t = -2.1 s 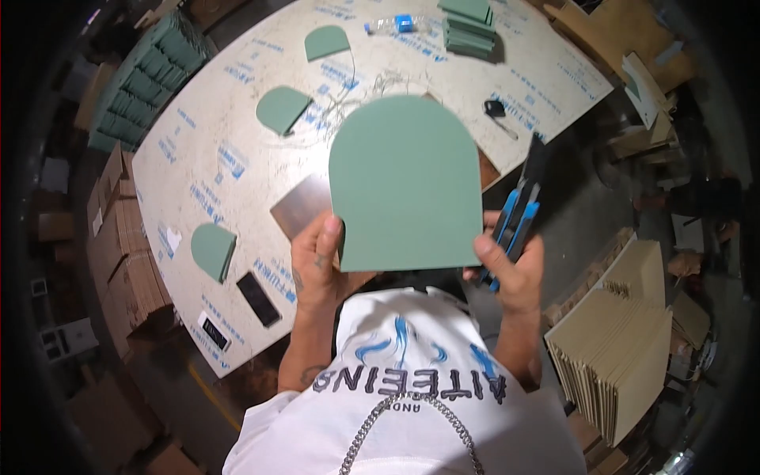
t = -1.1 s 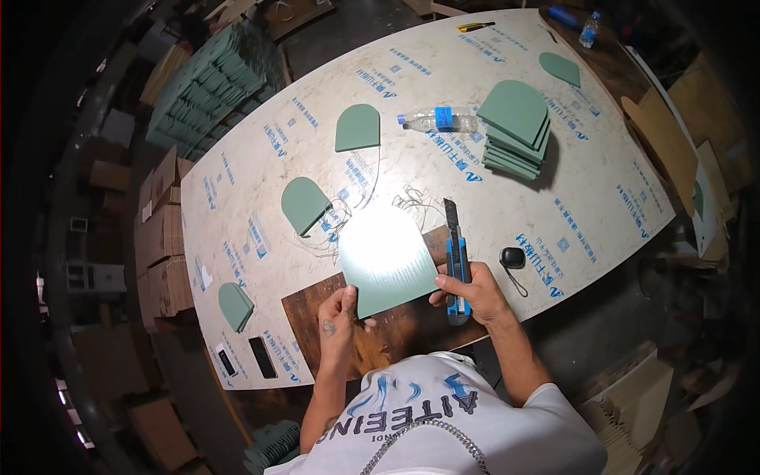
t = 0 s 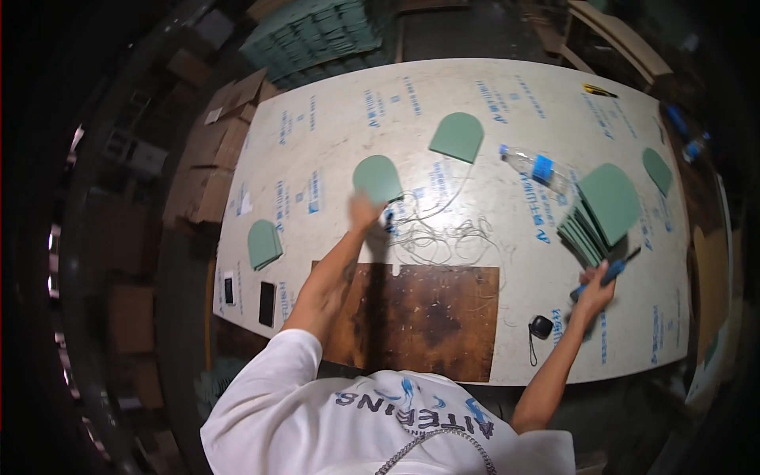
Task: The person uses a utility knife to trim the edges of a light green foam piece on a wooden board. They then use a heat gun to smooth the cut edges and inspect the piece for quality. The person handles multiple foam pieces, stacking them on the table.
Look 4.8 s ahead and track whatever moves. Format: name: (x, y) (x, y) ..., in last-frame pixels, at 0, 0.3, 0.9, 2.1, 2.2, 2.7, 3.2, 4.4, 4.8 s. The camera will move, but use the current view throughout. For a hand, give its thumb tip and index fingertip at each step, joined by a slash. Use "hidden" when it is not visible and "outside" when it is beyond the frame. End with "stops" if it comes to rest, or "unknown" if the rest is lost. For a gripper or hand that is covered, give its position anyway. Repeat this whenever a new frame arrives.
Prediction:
light green arch-shaped piece: (378, 179) (371, 179) (369, 177) (388, 339) (388, 340) (385, 357) (378, 360) stops
blue and black utility knife: (607, 274) (493, 317) (476, 317) (425, 417) (405, 426) (389, 424) (385, 405) (384, 405) (390, 396)
left hand: (385, 204)/(365, 188) (395, 189)/(356, 176) (397, 187)/(355, 176) (398, 353)/(403, 314) (403, 353)/(427, 326) (406, 339)/(403, 313) (400, 356)/(408, 338) stops
right hand: (603, 262)/(597, 268) (489, 314)/(487, 314) (465, 317)/(464, 320) (419, 411)/(420, 408) (406, 417)/(406, 415) (388, 418)/(390, 417) (380, 405)/(386, 407) (376, 407)/(381, 412) (382, 397)/(386, 401)

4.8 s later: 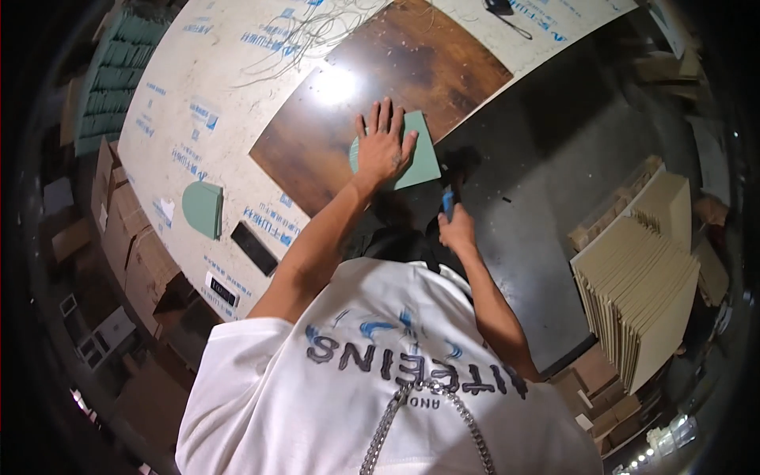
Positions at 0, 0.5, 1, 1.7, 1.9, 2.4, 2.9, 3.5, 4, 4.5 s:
light green arch-shaped piece: (395, 152) (402, 166) (376, 115) (379, 154) stops
blue and black utility knife: (448, 204) (469, 166) (479, 172) (442, 198) (440, 204) (439, 204) (432, 196) (428, 195) (422, 199) (422, 181)
left hand: (413, 134)/(399, 108) (399, 141)/(383, 145) (364, 135)/(362, 116) (390, 144)/(368, 122) (392, 143)/(369, 122) (390, 143)/(367, 122) (389, 141)/(367, 122) (387, 143)/(366, 124) (383, 140)/(363, 121) (380, 143)/(354, 129)
right hand: (443, 213)/(450, 214) (451, 162)/(449, 159) (465, 164)/(466, 171) (435, 201)/(441, 191) (435, 205)/(440, 202) (432, 208)/(443, 211) (426, 199)/(436, 202) (424, 201)/(434, 203) (422, 221)/(422, 215) (409, 172)/(412, 170)

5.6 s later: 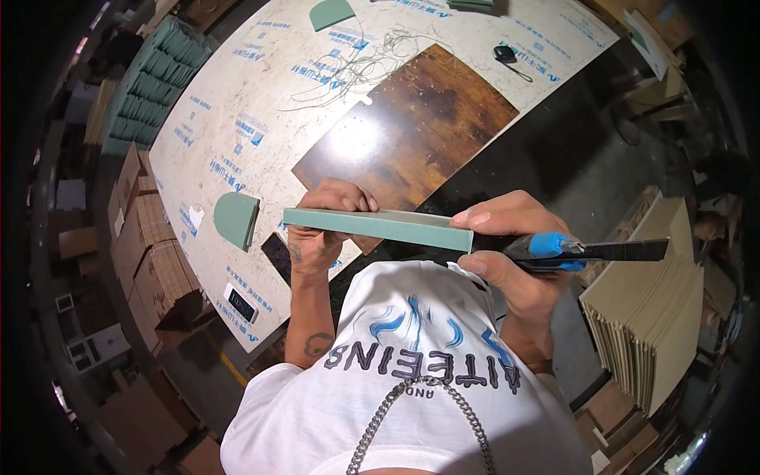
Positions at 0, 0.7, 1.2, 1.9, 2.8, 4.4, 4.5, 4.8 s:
light green arch-shaped piece: (378, 227) (392, 230) (398, 245) (419, 189) (425, 139) stops
blue and black utility knife: (568, 251) (535, 325) (544, 342) (495, 220) (470, 187) (461, 135) (462, 136) (470, 155)
left hand: (345, 234)/(348, 211) (360, 230)/(367, 214) (352, 250)/(366, 218) (394, 204)/(404, 179) (422, 119)/(408, 103) (421, 118)/(413, 104) (422, 119)/(414, 104) (424, 126)/(406, 112)
right hand: (461, 261)/(477, 220) (460, 286)/(466, 250) (480, 278)/(498, 275) (485, 210)/(483, 189) (470, 202)/(480, 185) (468, 150)/(471, 134) (469, 151)/(472, 134) (476, 168)/(480, 149)

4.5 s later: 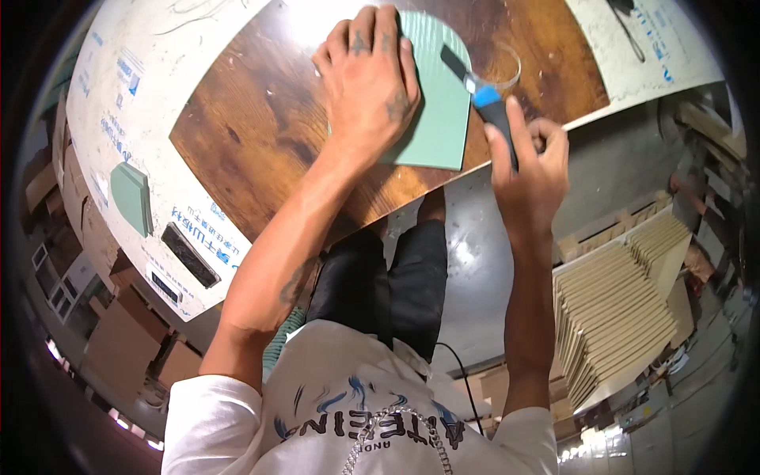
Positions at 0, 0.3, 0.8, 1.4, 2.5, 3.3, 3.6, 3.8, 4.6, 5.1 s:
light green arch-shaped piece: (411, 93) (401, 102) (404, 100) (397, 89) (402, 71) (421, 64) (424, 65) (424, 69) (467, 139) (440, 136)
blue and black utility knife: (489, 103) (492, 146) (498, 144) (516, 133) (530, 118) (537, 118) (539, 105) (485, 32) (553, 199) (574, 190)
left hand: (411, 46)/(399, 11) (411, 62)/(376, 27) (405, 69)/(373, 33) (427, 45)/(404, 11) (411, 32)/(394, 11) (400, 31)/(368, 18) (387, 38)/(366, 22) (393, 42)/(371, 21) (481, 116)/(474, 67) (396, 177)/(388, 113)
right hand: (492, 138)/(511, 109) (494, 173)/(516, 148) (501, 171)/(523, 144) (521, 158)/(539, 127) (536, 146)/(552, 113) (545, 144)/(558, 112) (546, 126)/(556, 92) (501, 54)/(506, 20) (518, 193)/(527, 198) (564, 208)/(545, 176)

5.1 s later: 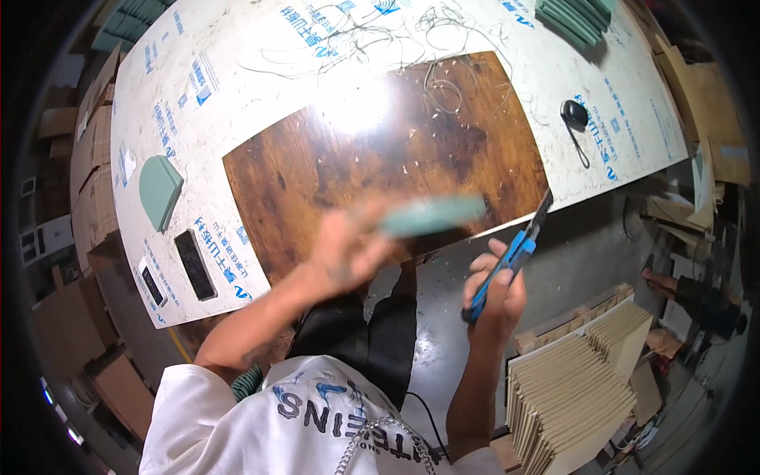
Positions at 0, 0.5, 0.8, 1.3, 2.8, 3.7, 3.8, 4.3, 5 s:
light green arch-shaped piece: (430, 216) (383, 173) (387, 173) (387, 172) (378, 170) (376, 151) (377, 153) (378, 152) (388, 149)
blue and black utility knife: (511, 256) (431, 253) (436, 260) (432, 225) (456, 212) (465, 197) (464, 189) (458, 173) (434, 125)
left hand: (400, 236)/(402, 198) (389, 142)/(376, 115) (391, 140)/(382, 114) (382, 139)/(383, 115) (397, 144)/(383, 124) (391, 123)/(354, 97) (387, 127)/(350, 101) (395, 120)/(374, 91) (372, 124)/(364, 108)
right hand: (502, 266)/(493, 250) (431, 279)/(447, 260) (432, 283)/(448, 267) (434, 247)/(447, 227) (462, 232)/(470, 209) (468, 216)/(478, 193) (468, 210)/(477, 186) (467, 194)/(471, 167) (444, 137)/(446, 117)

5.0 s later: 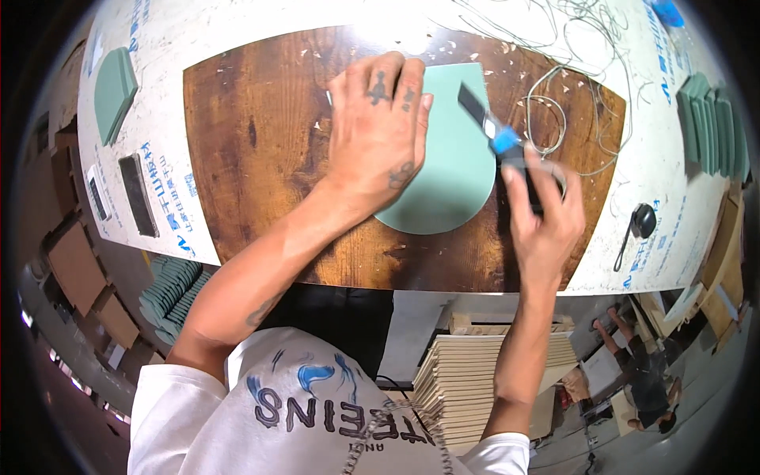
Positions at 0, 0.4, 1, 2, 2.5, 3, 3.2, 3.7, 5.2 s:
light green arch-shaped piece: (427, 148) (424, 148) (407, 211) outside outside outside outside outside (143, 463)
blue and black utility knife: (507, 145) (553, 171) (468, 314) outside outside outside outside outside outside
left hand: (422, 98)/(422, 67) (438, 108)/(447, 71) (421, 187)/(444, 142) outside outside outside outside unknown
right hand: (511, 169)/(530, 147) (563, 193)/(584, 173) (446, 305)/(445, 308) outside outside outside outside outside outside

